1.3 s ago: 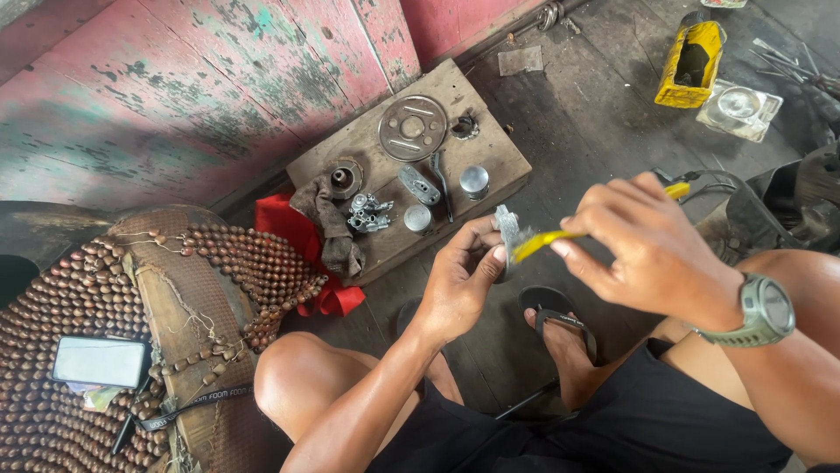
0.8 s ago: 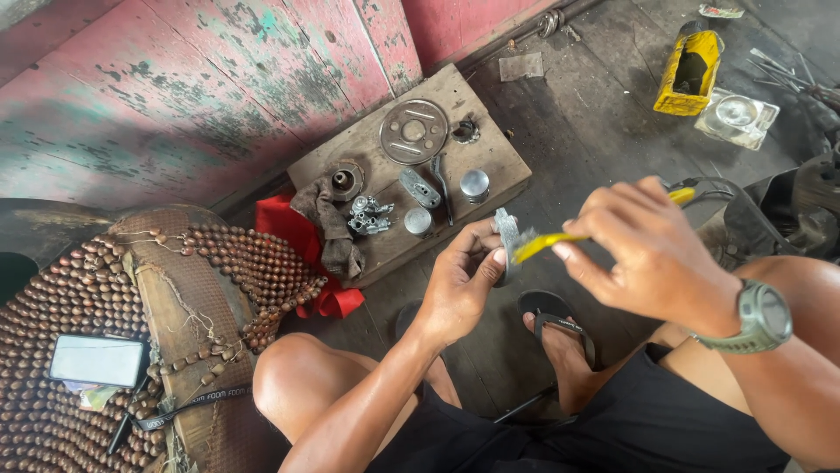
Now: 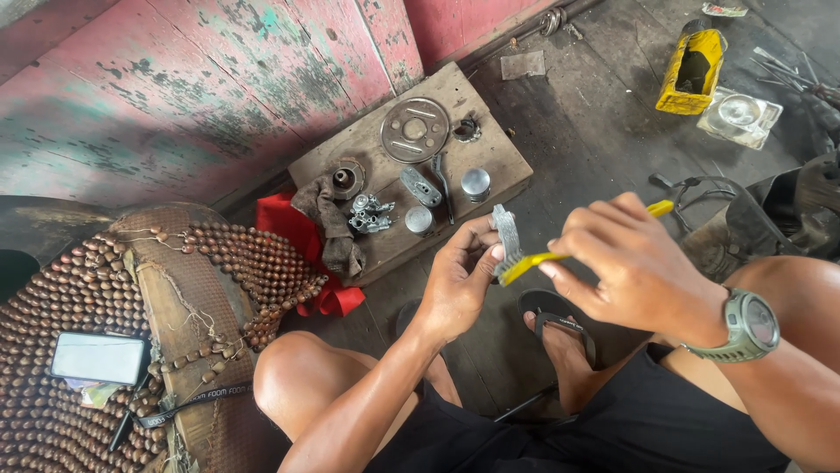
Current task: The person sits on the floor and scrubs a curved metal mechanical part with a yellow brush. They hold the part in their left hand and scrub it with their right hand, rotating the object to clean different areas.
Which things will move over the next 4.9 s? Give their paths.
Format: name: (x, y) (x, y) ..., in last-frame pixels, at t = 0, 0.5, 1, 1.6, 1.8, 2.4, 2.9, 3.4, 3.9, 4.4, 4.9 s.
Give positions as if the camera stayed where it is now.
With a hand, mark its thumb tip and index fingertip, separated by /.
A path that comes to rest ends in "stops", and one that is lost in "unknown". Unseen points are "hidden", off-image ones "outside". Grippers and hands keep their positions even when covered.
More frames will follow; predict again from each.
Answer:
right hand: (543, 268)/(564, 259) (556, 246)/(577, 240) (555, 248)/(574, 242) (557, 243)/(578, 236) (548, 261)/(568, 255) (562, 241)/(585, 235) (542, 270)/(560, 263) (557, 251)/(573, 240) (560, 242)/(579, 239) (546, 262)/(567, 255) (568, 233)/(584, 231)

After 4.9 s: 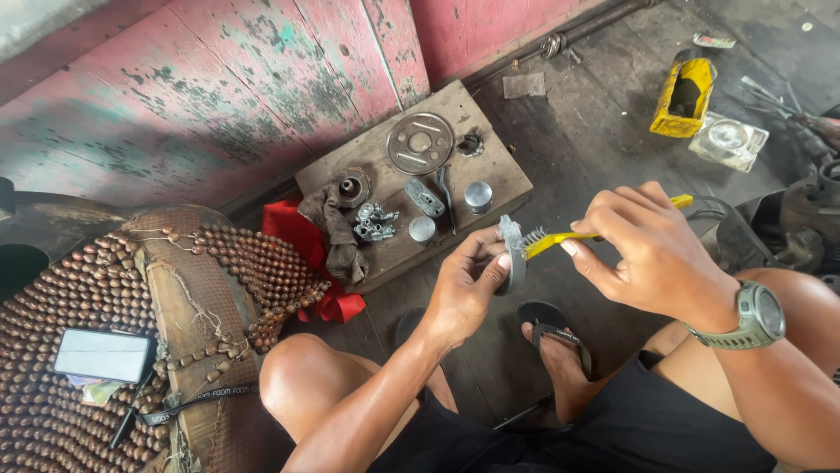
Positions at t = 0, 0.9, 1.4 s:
left hand: (508, 257)/(514, 232) (454, 223)/(455, 197) (461, 223)/(462, 196)
right hand: (571, 242)/(585, 240) (526, 201)/(535, 205) (520, 211)/(528, 213)

